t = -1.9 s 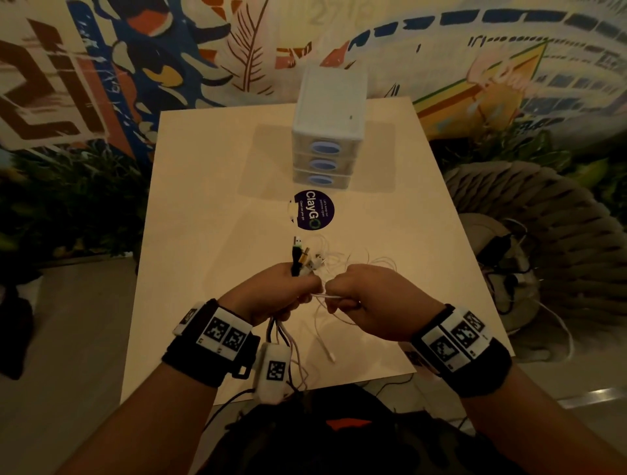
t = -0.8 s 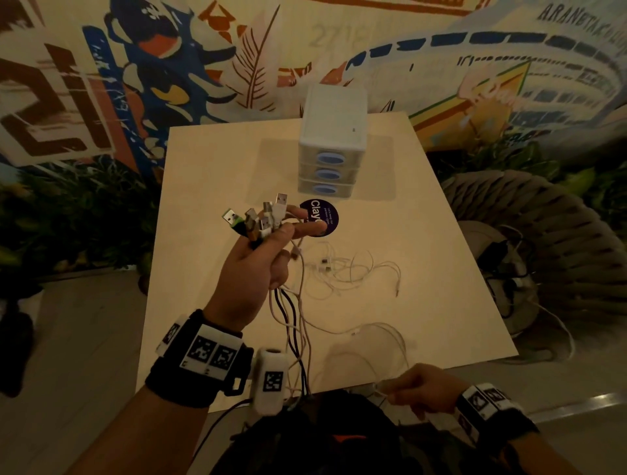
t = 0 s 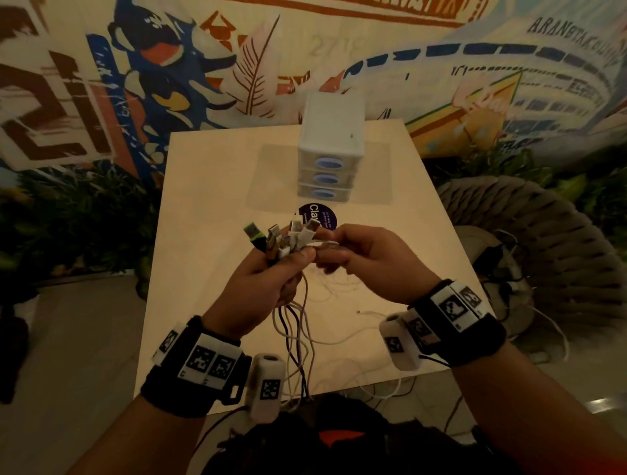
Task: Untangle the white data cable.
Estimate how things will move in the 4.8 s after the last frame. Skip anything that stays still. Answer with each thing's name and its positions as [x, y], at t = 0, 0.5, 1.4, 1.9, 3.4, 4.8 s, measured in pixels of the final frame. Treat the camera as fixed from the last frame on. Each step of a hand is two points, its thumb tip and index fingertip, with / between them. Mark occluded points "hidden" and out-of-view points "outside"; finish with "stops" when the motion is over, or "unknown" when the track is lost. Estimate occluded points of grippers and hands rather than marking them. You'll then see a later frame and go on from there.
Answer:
bundle of data cables: [289, 304] [287, 300] [247, 270] [316, 306] [273, 287] [275, 289]
white data cable: [313, 328] [332, 272] [322, 289] [346, 296] [346, 345] hidden
left hand: [307, 247]/[326, 232] [292, 224]/[314, 226] [206, 187]/[220, 219] [376, 256]/[340, 256] [277, 214]/[254, 231] [234, 195]/[244, 232]
right hand: [333, 250]/[321, 247] [359, 205]/[379, 199] [394, 315]/[417, 337] [350, 260]/[353, 264] [412, 429]/[405, 401] [356, 375]/[381, 386]

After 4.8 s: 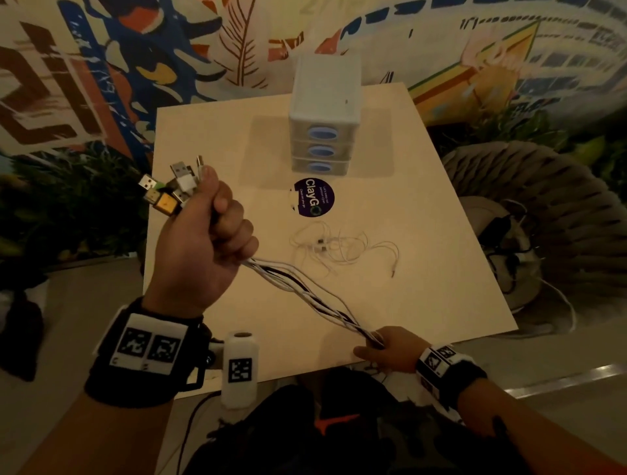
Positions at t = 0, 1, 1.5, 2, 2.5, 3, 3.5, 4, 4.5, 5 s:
bundle of data cables: [265, 269] [287, 298] [298, 281] [304, 284] [308, 274] [303, 267] [292, 270] [305, 270] [313, 266] [301, 264]
white data cable: [321, 249] [330, 238] [338, 236] [356, 207] [344, 199] [342, 194] [346, 189] [351, 181] [363, 163] [386, 134]
left hand: [208, 170]/[220, 210] [269, 237]/[273, 262] [282, 225]/[287, 247] [291, 226]/[295, 248] [311, 222]/[311, 210] [311, 207]/[310, 221] [299, 216]/[303, 224] [326, 220]/[323, 215] [325, 210]/[325, 221] [296, 204]/[291, 224]
right hand: [355, 352]/[380, 362] [338, 233]/[340, 226] [338, 241]/[348, 235] [368, 200]/[362, 204] [355, 197]/[347, 201] [353, 187]/[341, 191] [370, 176]/[358, 175] [364, 164]/[354, 166] [373, 141]/[363, 141] [398, 121]/[391, 112]

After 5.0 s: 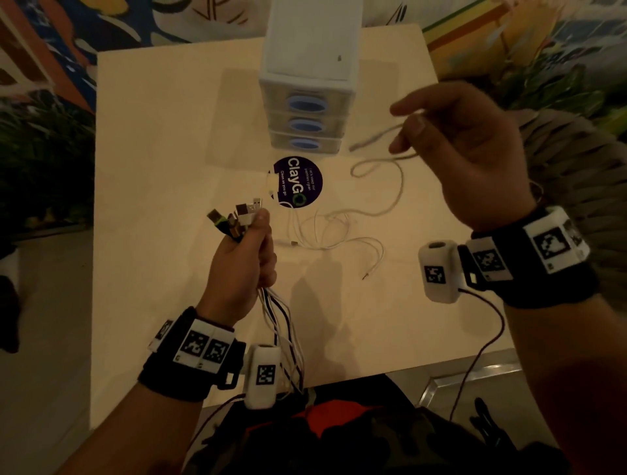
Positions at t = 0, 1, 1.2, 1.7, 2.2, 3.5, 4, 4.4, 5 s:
bundle of data cables: [268, 296] [279, 347] [280, 353] [275, 323] [266, 321] [267, 290] [232, 284] [247, 281] [276, 327]
white data cable: [387, 186] [296, 257] [348, 232] [311, 286] [305, 347] hidden hidden hidden hidden
left hand: [264, 213]/[257, 243] [270, 240]/[292, 263] [294, 253]/[304, 268] [249, 228]/[249, 254] [247, 213]/[189, 260] [283, 230]/[242, 261] [182, 182]/[124, 210] [217, 182]/[144, 210] [291, 235]/[284, 260]
right hand: [410, 114]/[399, 100] [334, 281]/[317, 300] [324, 301]/[312, 324] [347, 311]/[338, 316] [350, 373]/[357, 395] [253, 291]/[288, 316] [351, 360]/[388, 375] [352, 371]/[380, 385] [235, 269]/[218, 95]

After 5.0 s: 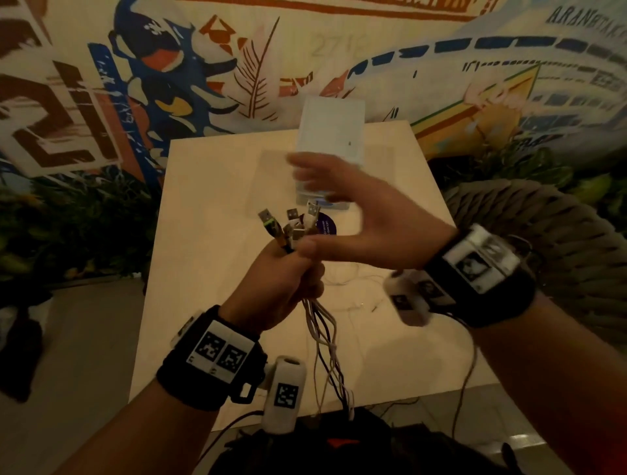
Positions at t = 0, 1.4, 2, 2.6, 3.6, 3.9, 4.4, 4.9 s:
bundle of data cables: [312, 306] [262, 287] [245, 294] [245, 314] [231, 331] [265, 309] [320, 313] [316, 326]
thin white data cable: [348, 284] [348, 284] [348, 284] [348, 284] [297, 253] [328, 271] [365, 298] [352, 311]
left hand: [322, 245]/[320, 256] [220, 188]/[221, 231] [186, 188]/[186, 230] [200, 209]/[197, 248] [209, 245]/[204, 282] [258, 219]/[274, 248] [347, 210]/[368, 220] [359, 242]/[357, 276]
right hand: [301, 242]/[294, 160] [300, 330]/[330, 350] [320, 368]/[349, 379] [334, 391]/[337, 377] [306, 256]/[309, 256] [340, 251]/[339, 242] [362, 222]/[356, 212] [353, 210]/[327, 204]

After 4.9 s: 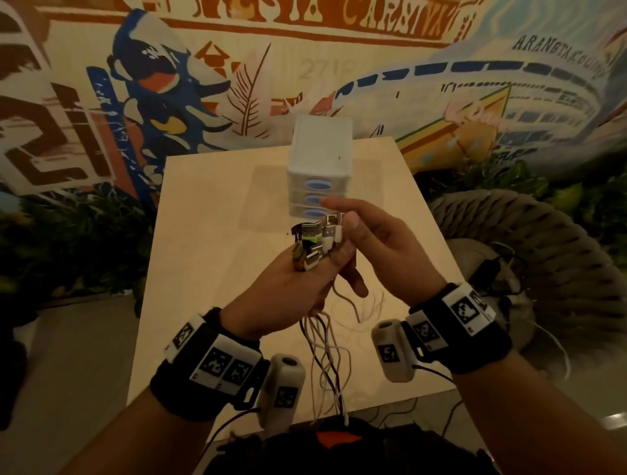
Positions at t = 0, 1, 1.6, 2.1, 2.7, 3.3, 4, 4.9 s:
bundle of data cables: [315, 318] [279, 278] [281, 281] [301, 310] [265, 274] [302, 300] [311, 282] [321, 281]
thin white data cable: [348, 299] [350, 304] [350, 343] hidden hidden hidden hidden hidden
left hand: [352, 241]/[351, 272] [244, 176]/[263, 200] [250, 171]/[269, 200] [286, 193]/[304, 228] [198, 156]/[216, 188] [282, 188]/[293, 223] [324, 186]/[329, 218] [330, 207]/[295, 241]
right hand: [345, 213]/[322, 209] [426, 345]/[450, 370] [403, 418]/[411, 446] [355, 353]/[358, 279] [325, 334]/[349, 358] [374, 410]/[376, 384] [284, 302]/[319, 312] [308, 295]/[336, 307]

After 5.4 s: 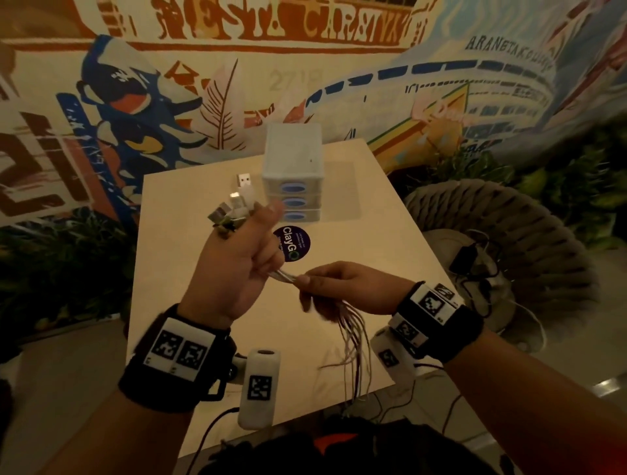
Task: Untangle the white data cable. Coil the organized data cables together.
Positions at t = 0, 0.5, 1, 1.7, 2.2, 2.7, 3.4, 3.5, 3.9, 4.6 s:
bundle of data cables: [284, 277] [314, 310] [304, 281] [310, 280] [324, 271] [339, 276] [350, 287] [348, 288] [354, 282] [360, 279]
left hand: [282, 206]/[267, 226] [334, 266]/[332, 263] [304, 198]/[301, 228] [317, 264]/[302, 267] [302, 290]/[304, 271] [309, 284]/[310, 269] [305, 272]/[294, 274] [308, 276]/[302, 277] [314, 271]/[307, 260] [314, 262]/[312, 256]
right hand: [297, 278]/[303, 304] [250, 224]/[245, 231] [292, 210]/[269, 206] [316, 271]/[332, 293] [324, 255]/[332, 273] [307, 263]/[321, 288] [302, 292]/[310, 293] [303, 296]/[308, 297] [316, 281]/[326, 285] [317, 274]/[333, 274]

